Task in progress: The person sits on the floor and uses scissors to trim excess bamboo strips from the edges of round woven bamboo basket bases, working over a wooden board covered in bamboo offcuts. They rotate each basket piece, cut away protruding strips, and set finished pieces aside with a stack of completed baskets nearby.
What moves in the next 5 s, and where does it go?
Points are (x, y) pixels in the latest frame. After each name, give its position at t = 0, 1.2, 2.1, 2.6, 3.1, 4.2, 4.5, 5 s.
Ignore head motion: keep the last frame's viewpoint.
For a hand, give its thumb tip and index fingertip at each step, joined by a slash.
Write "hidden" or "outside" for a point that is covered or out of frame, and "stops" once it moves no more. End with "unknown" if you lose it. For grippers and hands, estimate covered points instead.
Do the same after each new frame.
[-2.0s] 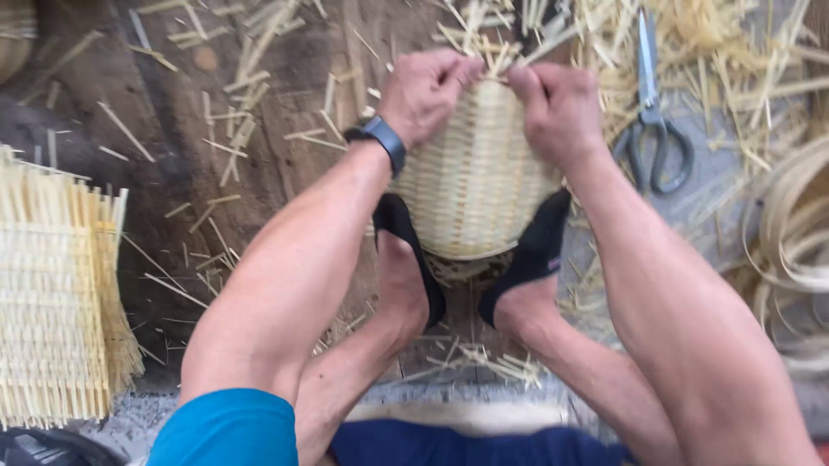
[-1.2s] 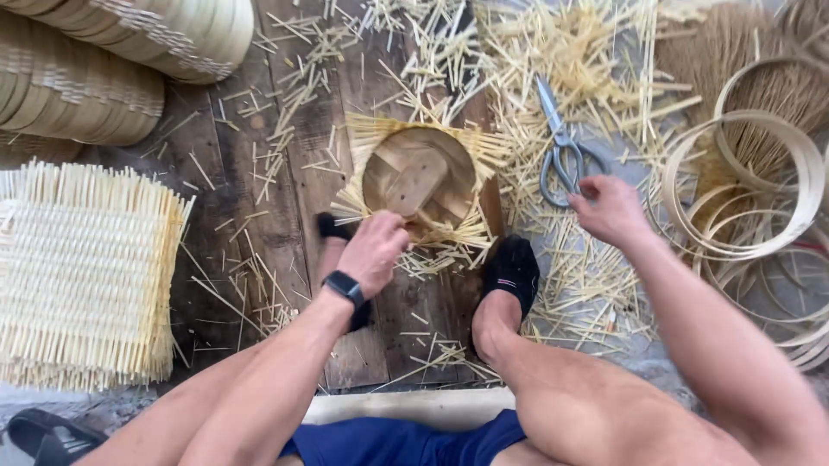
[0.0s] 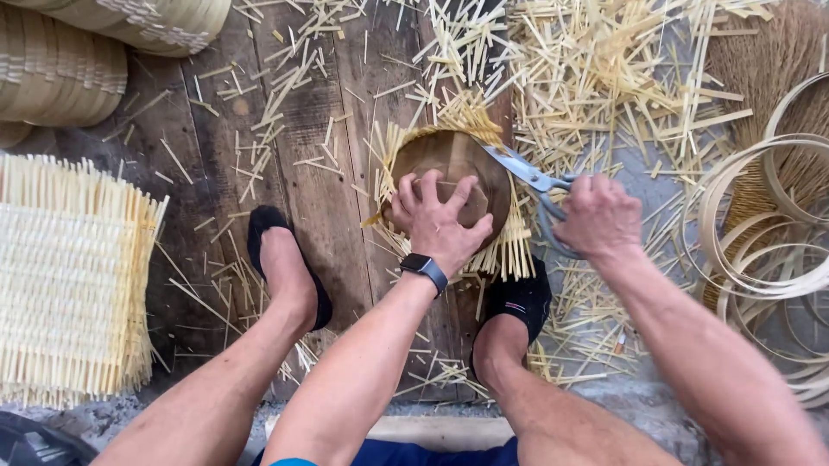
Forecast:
large metal scissors: (541, 185) (558, 193) (500, 197) (552, 232) (550, 201) (548, 192) (540, 187) (555, 194)
round wooden mold with handle: (451, 181) (438, 192) (429, 222) (432, 212) (457, 216) (455, 215) (457, 210) (460, 210)
round woven bamboo basket: (451, 189) (433, 201) (426, 226) (427, 214) (452, 219) (450, 214) (452, 210) (458, 208)
left hand: (488, 223)/(474, 186) (465, 227)/(451, 171) (456, 213)/(453, 207) (470, 233)/(406, 182) (484, 239)/(446, 178) (445, 241)/(472, 189) (448, 245)/(476, 192) (486, 252)/(477, 213)
right hand: (575, 201)/(589, 197) (547, 212)/(571, 208) (493, 217)/(521, 222) (554, 252)/(589, 237) (562, 213)/(588, 209) (577, 197)/(597, 197) (577, 192)/(591, 194) (577, 200)/(597, 194)

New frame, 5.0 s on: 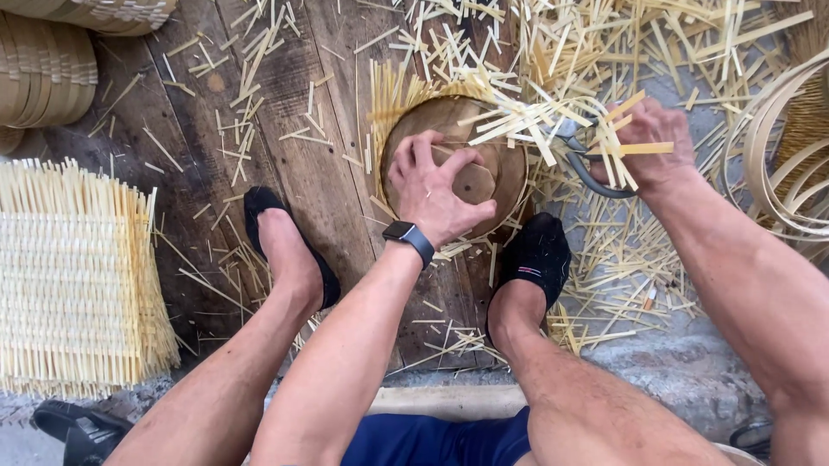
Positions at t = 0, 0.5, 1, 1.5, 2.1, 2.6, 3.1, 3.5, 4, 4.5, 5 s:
large metal scissors: (570, 136) (563, 134) (549, 126) (544, 124) (543, 125) (600, 86) (664, 85) (660, 96) stops
round wooden mold with handle: (456, 166) (457, 173) (460, 171) (451, 167) (448, 173) (447, 173) (451, 178) (472, 188) (462, 185) (469, 178) (461, 152)
round woven bamboo basket: (453, 163) (455, 173) (460, 171) (451, 167) (448, 173) (447, 173) (451, 176) (470, 182) (464, 183) (470, 181) (460, 152)
left hand: (487, 211)/(475, 168) (496, 209)/(475, 169) (481, 196)/(443, 123) (465, 202)/(460, 120) (452, 208)/(480, 140) (446, 208)/(476, 146) (443, 106)/(435, 94) (504, 111)/(492, 113) (399, 164)/(395, 163) (400, 183)/(403, 179) (415, 202)/(416, 200)
right hand: (597, 141)/(621, 131) (584, 141)/(606, 128) (575, 142)/(609, 128) (577, 144)/(601, 132) (573, 144)/(600, 131) (606, 83)/(598, 102) (596, 164)/(618, 154) (532, 176)/(542, 178) (561, 175)/(568, 180) (539, 185)/(537, 192) (522, 194)/(537, 183)

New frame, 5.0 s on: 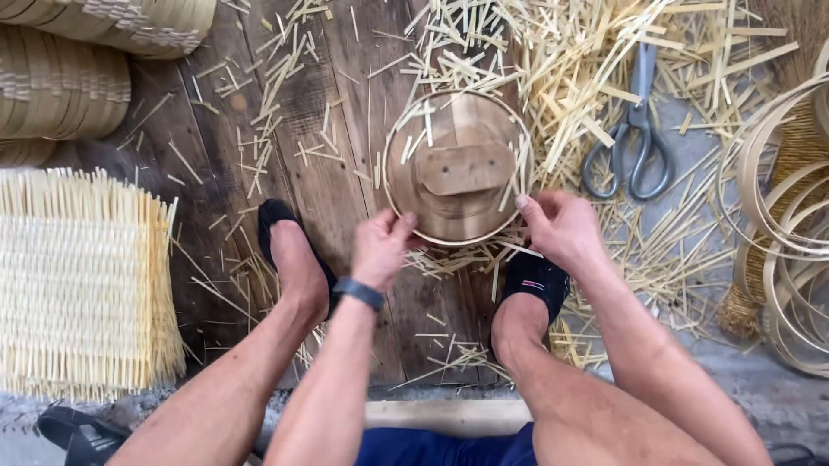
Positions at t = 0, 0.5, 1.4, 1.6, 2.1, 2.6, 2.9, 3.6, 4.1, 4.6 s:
round wooden mold with handle: (459, 168) (512, 188) (502, 174) (488, 182) (510, 188) (459, 142) (447, 131) hidden hidden hidden
round woven bamboo basket: (457, 168) (445, 172) outside outside outside hidden hidden hidden hidden hidden
woven bamboo mat: (78, 282) (78, 282) (78, 282) (78, 282) (78, 282) (78, 282) (35, 280) (384, 141) (48, 92) (161, 245)
woven bamboo mat: hidden hidden hidden hidden hidden hidden hidden (388, 164) (420, 138) (433, 160)
left hand: (414, 215)/(416, 214) (392, 158)/(410, 157) (163, 54)/(196, 25) outside outside (78, 188)/outside (154, 278)/(76, 254) (388, 242)/(400, 222) outside (346, 189)/(291, 167)
right hand: (516, 208)/(530, 198) (520, 229)/(541, 170) (552, 199)/(541, 179) (577, 189)/(537, 183) (563, 206)/(554, 203) (499, 192)/(484, 192) (485, 200)/(475, 217) (566, 166)/(501, 153) (514, 204)/(510, 196) (520, 153)/(562, 114)

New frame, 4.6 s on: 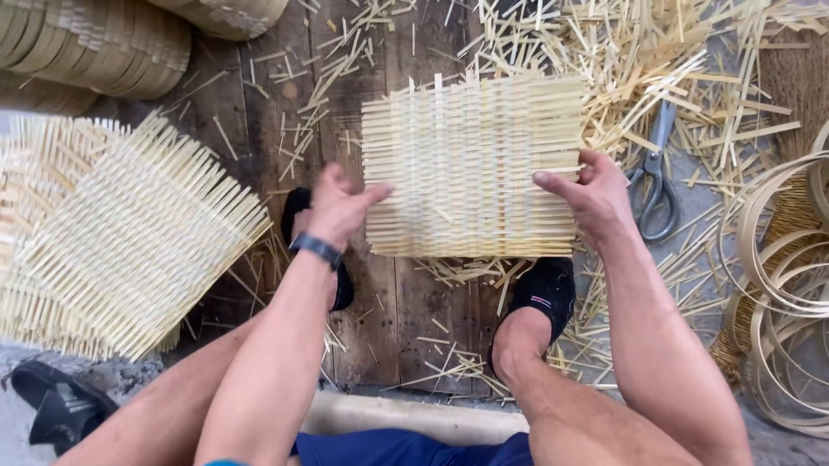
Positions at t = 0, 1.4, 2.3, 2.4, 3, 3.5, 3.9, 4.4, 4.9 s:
woven bamboo mat: (471, 168) (498, 156) (498, 156) (498, 156) (498, 156) (498, 156) (498, 156) (498, 156) (531, 129)
thin bamboo hoop: hidden outside (506, 208) (500, 204) (487, 161) (490, 162) (491, 165) (495, 162) (525, 136)
left hand: (383, 185)/(331, 160) (516, 148)/(514, 116) (429, 126)/(425, 156) (427, 124)/(425, 151) (418, 152)/(414, 142) (423, 160)/(419, 152) (424, 163)/(418, 156) (426, 162)/(420, 156) (514, 73)/(514, 72)
right hand: (544, 176)/(580, 150) (814, 214)/outside (608, 140)/(612, 180) (608, 141)/(608, 182) (567, 157)/(571, 144) (569, 156)/(571, 154) (567, 156)/(573, 153) (573, 155)/(577, 153) (463, 225)/(472, 160)

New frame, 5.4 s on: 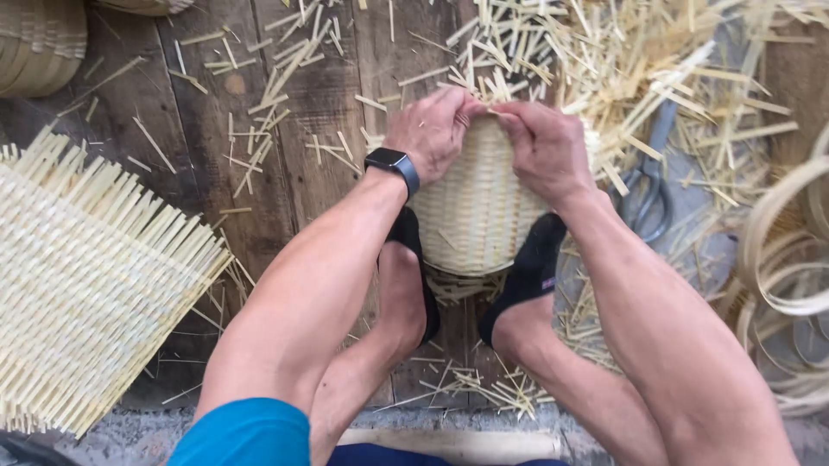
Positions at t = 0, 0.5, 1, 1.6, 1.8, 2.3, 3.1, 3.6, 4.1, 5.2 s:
large metal scissors: (650, 171) (650, 171) (650, 171) (615, 155) (619, 179) (607, 299) (579, 229) (542, 198) (549, 195) (538, 147)
round wooden mold with handle: hidden hidden hidden (443, 201) (440, 189) (429, 189) (452, 185) (443, 180) (459, 180) (478, 193)
woven bamboo mat: (477, 192) (470, 202) (503, 202) (447, 209) (444, 199) (437, 194) (453, 194) (446, 190) (459, 191) (475, 197)
thin bamboo hoop: (477, 189) (470, 201) (499, 195) (439, 205) (439, 198) (428, 193) (449, 189) (441, 185) (457, 186) (477, 194)
left hand: (477, 97)/(466, 102) (480, 87)/(462, 102) (529, 160)/(509, 111) (487, 246)/(429, 182) (489, 223)/(453, 172) (470, 242)/(481, 225) (465, 233)/(486, 167) (459, 232)/(463, 166) (492, 212)/(447, 156) (467, 227)/(500, 161)
right hand: (499, 113)/(497, 106) (523, 127)/(520, 122) (756, 108)/(727, 114) (587, 196)/(635, 176) (606, 206)/(616, 201) (628, 323)/(637, 311) (564, 250)/(591, 238) (521, 231)/(529, 249) (563, 226)/(593, 220) (583, 171)/(603, 169)

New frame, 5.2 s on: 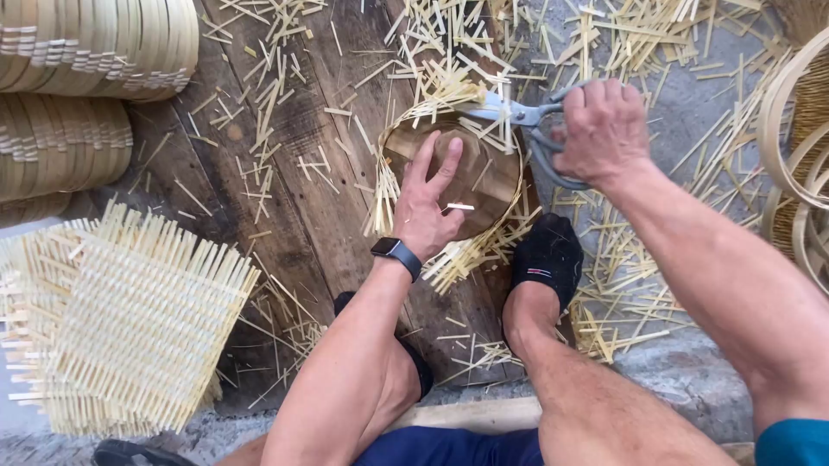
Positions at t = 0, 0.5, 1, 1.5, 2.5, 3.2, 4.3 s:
large metal scissors: (528, 119) (555, 134) (558, 139) (550, 122) (548, 128) (527, 127) (771, 251)
left hand: (458, 210)/(458, 139) (451, 218)/(474, 146) (486, 208)/(422, 151) (481, 212)/(409, 137) (450, 213)/(445, 139) (446, 221)/(481, 170) (473, 208)/(434, 151)
right hand: (574, 129)/(596, 121) (598, 131)/(620, 132) (586, 142)/(620, 131) (574, 142)/(607, 119) (588, 131)/(615, 127) (573, 140)/(596, 120) (749, 286)/(799, 288)

